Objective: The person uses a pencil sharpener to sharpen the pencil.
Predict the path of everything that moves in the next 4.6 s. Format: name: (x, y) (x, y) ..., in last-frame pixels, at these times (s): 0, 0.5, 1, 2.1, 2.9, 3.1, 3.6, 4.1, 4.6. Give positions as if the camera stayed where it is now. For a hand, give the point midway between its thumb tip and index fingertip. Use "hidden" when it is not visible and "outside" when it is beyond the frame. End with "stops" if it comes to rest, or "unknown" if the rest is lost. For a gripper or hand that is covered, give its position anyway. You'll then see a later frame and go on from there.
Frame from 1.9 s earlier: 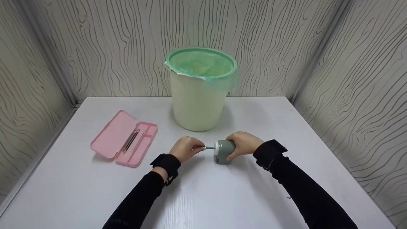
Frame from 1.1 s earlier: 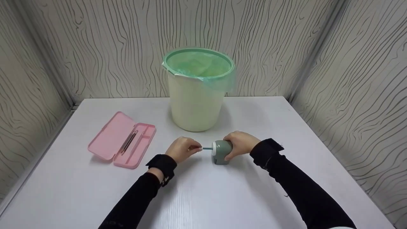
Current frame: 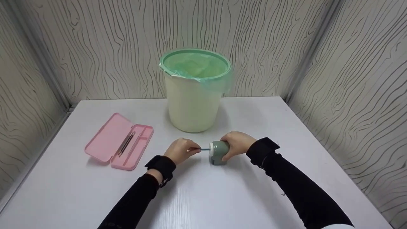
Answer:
blue pencil: (203, 149) (203, 149) (203, 149) (187, 148) (189, 138) (192, 135) (200, 134) stops
left hand: (205, 156) (204, 156) (204, 156) (186, 156) (189, 149) (193, 148) (201, 147) stops
right hand: (227, 159) (227, 159) (227, 159) (227, 158) (225, 156) (223, 149) (213, 141) (207, 140) (210, 136)

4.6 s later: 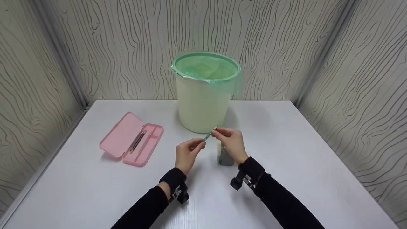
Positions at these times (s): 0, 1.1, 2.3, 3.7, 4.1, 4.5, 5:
blue pencil: (209, 135) (204, 140) (197, 139) (161, 139) (151, 136) (141, 141) (141, 143)
left hand: (210, 147) (202, 144) (196, 145) (146, 159) (144, 163) stops
right hand: (218, 136) (207, 145) (208, 146) (174, 141) (163, 138) (155, 140) (153, 139)

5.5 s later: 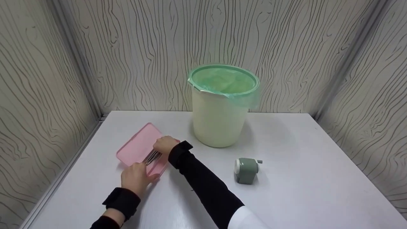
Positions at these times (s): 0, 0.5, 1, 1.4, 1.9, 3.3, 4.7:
green pencil sharpener: (246, 170) (246, 170) (246, 170) (246, 170) hidden (245, 173) (232, 169)
left hand: (157, 182) (157, 182) (157, 181) (158, 180) (161, 180) (216, 182) (232, 180)
right hand: (167, 154) (167, 154) (169, 152) (177, 156) (199, 159) (249, 175) (238, 173)

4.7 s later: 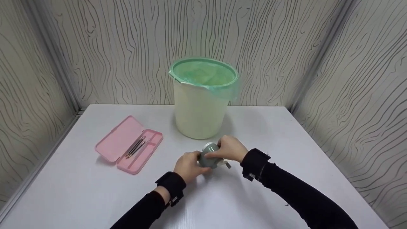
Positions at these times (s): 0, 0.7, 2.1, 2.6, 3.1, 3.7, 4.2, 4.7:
green pencil sharpener: (211, 156) (207, 160) (207, 163) stops
right hand: (218, 162) (219, 154) (216, 169) (213, 168) (214, 169) (216, 174) stops

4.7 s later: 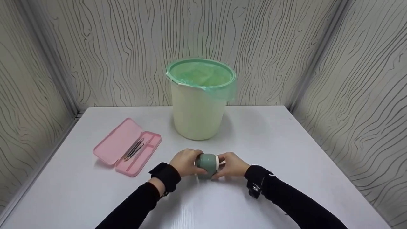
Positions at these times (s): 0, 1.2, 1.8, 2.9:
clear shavings drawer: (216, 172) (221, 170) (227, 166) (233, 82)
right hand: (217, 177) (227, 177) (237, 172) (243, 91)

